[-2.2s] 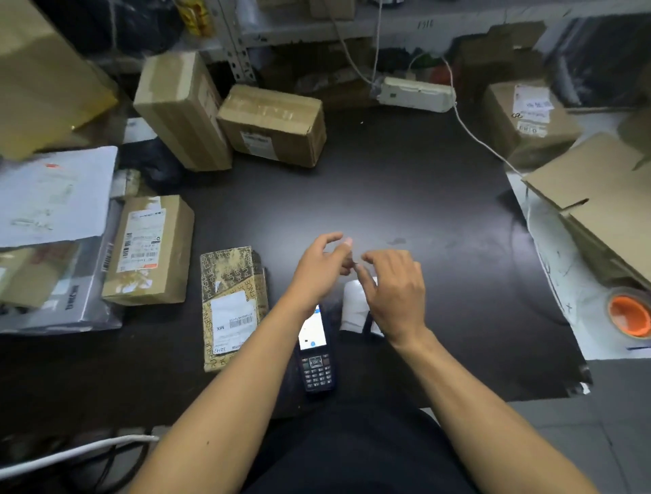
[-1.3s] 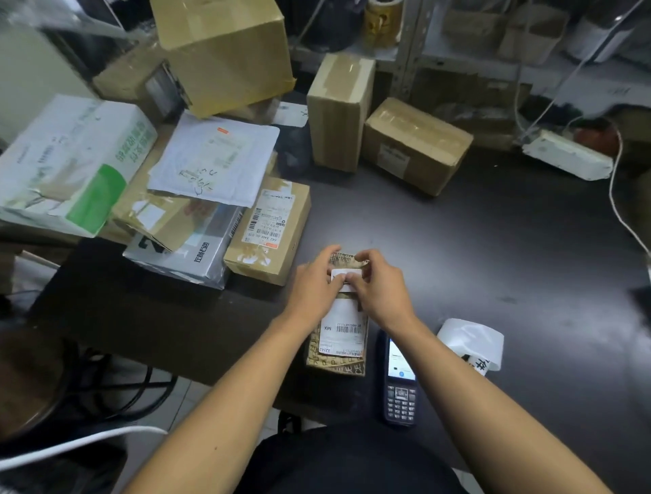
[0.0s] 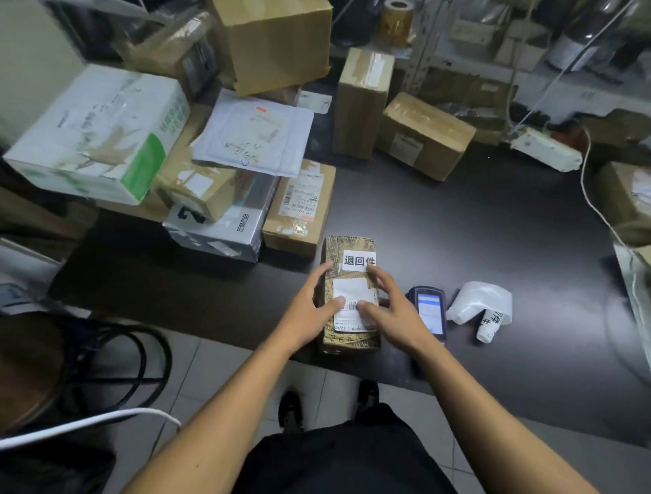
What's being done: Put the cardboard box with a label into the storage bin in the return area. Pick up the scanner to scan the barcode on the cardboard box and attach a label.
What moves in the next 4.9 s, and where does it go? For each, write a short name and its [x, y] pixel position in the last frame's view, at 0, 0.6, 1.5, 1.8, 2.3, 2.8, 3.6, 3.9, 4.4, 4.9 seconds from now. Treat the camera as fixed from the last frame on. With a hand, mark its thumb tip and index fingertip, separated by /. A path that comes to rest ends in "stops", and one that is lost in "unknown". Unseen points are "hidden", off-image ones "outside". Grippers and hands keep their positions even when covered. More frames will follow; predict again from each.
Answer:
narrow patterned cardboard box: [350, 293] [230, 433] outside outside outside outside outside outside outside outside
white return sticker: [359, 261] [218, 388] outside outside outside outside outside outside stops
left hand: [340, 300]/[333, 263] [225, 457]/[187, 424] outside outside outside outside outside outside outside outside
right hand: [364, 304]/[365, 267] [245, 440]/[227, 398] outside outside outside outside outside outside outside outside

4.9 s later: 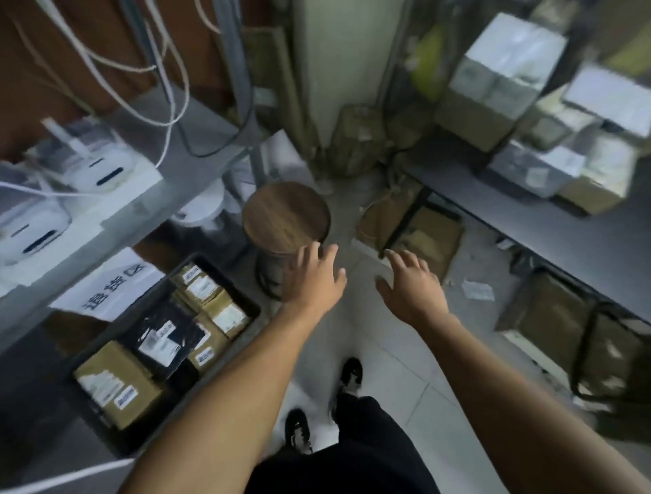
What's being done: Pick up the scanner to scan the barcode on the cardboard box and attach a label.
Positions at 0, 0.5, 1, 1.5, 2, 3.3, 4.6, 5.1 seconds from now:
left hand: [341, 269]/[333, 244] [580, 216]/[570, 184] outside outside outside outside outside outside
right hand: [375, 275]/[388, 247] [622, 242]/[645, 214] outside outside outside outside outside outside

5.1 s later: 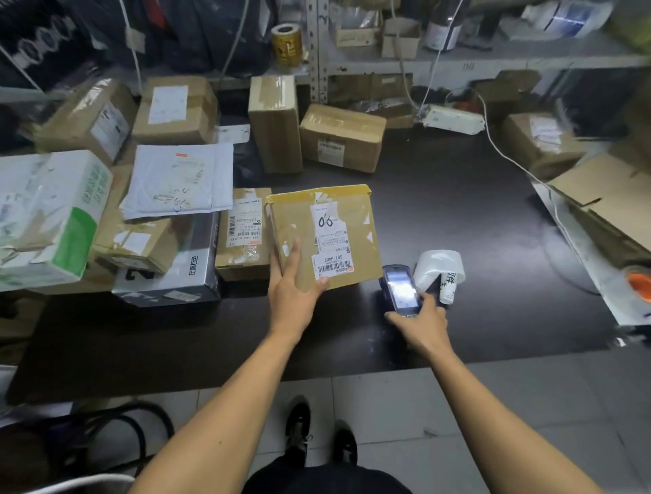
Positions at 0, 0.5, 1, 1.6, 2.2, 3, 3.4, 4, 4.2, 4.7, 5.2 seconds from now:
white strip of labels: [440, 273] [440, 273] [440, 273] [440, 273] [440, 273] [440, 273] [440, 273] [449, 271] [440, 281] [433, 287] [433, 282]
handheld barcode scanner: [405, 303] [404, 313] [414, 319] [408, 316] [410, 321] [396, 298] stops
yellow-taped cardboard box marked 08: [323, 238] [325, 231] [327, 231] [325, 230] [335, 246] [321, 254] [325, 244] stops
white return sticker: hidden hidden hidden hidden hidden hidden hidden hidden hidden [447, 262] [470, 261]
left hand: [326, 278]/[296, 237] [333, 271]/[307, 230] [336, 275]/[309, 232] [335, 273]/[308, 231] [334, 273]/[300, 238] [315, 275]/[291, 234] [344, 257]/[334, 214] [450, 255]/[452, 238] [460, 251]/[445, 239] [445, 268]/[444, 243] [441, 260]/[441, 235]
right hand: [388, 313]/[418, 293] [396, 336]/[410, 296] [404, 339]/[419, 297] [401, 336]/[418, 293] [392, 332]/[425, 315] [378, 304]/[416, 288] [412, 284]/[434, 274] [467, 267]/[462, 267] [472, 274]/[467, 269] [455, 264]/[455, 264] [484, 254]/[479, 259]

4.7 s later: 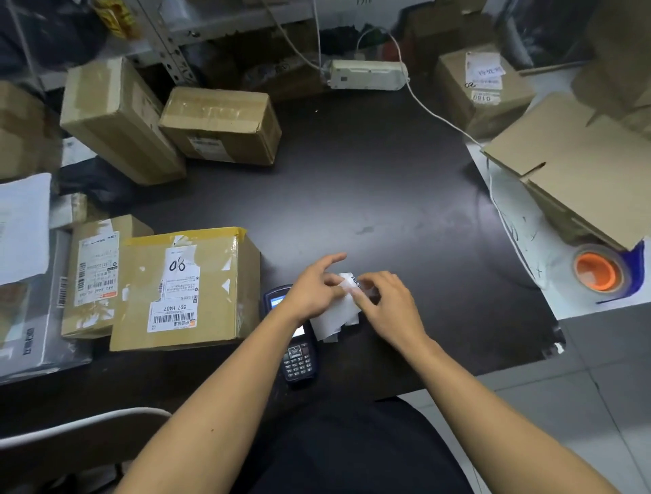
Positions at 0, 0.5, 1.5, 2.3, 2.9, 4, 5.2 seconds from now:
white strip of labels: [339, 309] [342, 301] [352, 277] stops
yellow-taped cardboard box marked 08: [184, 289] [184, 289] [184, 289] [184, 289] [184, 289] [143, 425] outside
white return sticker: [350, 279] [380, 273] [235, 283] [215, 251] [211, 253] [149, 386] outside
left hand: [344, 289]/[346, 255] [340, 281]/[341, 246] [227, 283]/[213, 251] [199, 242]/[186, 213] [166, 256]/[147, 220] [114, 462]/[83, 417] outside
right hand: [352, 287]/[357, 284] [392, 264]/[387, 271] [243, 287]/[249, 268] [215, 242]/[221, 221] [226, 252]/[234, 221] [148, 479]/[170, 382] outside

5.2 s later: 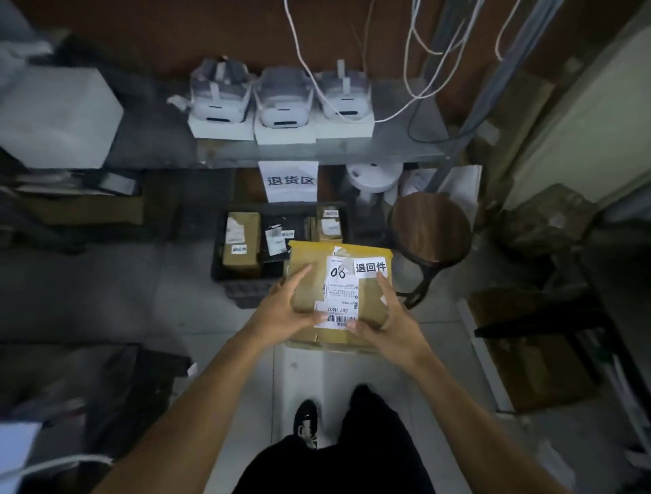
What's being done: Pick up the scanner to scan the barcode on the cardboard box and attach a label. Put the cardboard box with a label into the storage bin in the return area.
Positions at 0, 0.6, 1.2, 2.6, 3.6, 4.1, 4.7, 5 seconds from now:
yellow-taped cardboard box marked 08: [339, 294] [291, 224] [282, 220] [280, 224] [280, 224] [280, 224] hidden hidden
white return sticker: [370, 268] [309, 203] [293, 205] [288, 207] [288, 207] [288, 207] hidden hidden
left hand: [332, 317]/[313, 261] [287, 240]/[268, 211] [275, 231]/[261, 213] [291, 195]/[282, 180] [511, 306]/[527, 273] outside outside outside
right hand: [346, 322]/[379, 270] [300, 235]/[314, 205] [284, 227]/[297, 205] [304, 198]/[314, 185] [537, 351]/[595, 347] outside outside outside

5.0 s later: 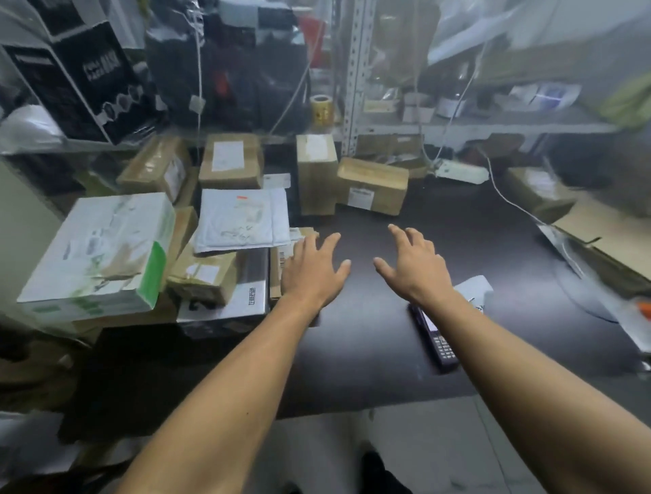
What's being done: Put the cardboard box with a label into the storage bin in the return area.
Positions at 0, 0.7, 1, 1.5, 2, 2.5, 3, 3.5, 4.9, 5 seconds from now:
handheld barcode scanner: [436, 336] [436, 336] [436, 336] [436, 336] [436, 336] [436, 336] [433, 326] [444, 324] [453, 324] [440, 325]
oblong brown cardboard box: [371, 185] [371, 185] [371, 183] [389, 211] [369, 257] [367, 284] [381, 283] [382, 286] [374, 283] [371, 285]
left hand: [347, 257]/[334, 229] [378, 213]/[365, 198] [372, 216]/[359, 205] [388, 229]/[371, 210] [379, 276]/[365, 241] [384, 312]/[362, 273] [390, 318]/[384, 268] [390, 323]/[390, 272] [395, 318]/[378, 269] [394, 316]/[368, 273]
right hand: [376, 257]/[394, 223] [390, 196]/[398, 170] [388, 194]/[386, 172] [414, 211]/[412, 202] [391, 276]/[392, 261] [381, 315]/[382, 285] [427, 330]/[454, 317] [448, 341]/[458, 309] [461, 343]/[467, 315] [446, 341]/[455, 315]

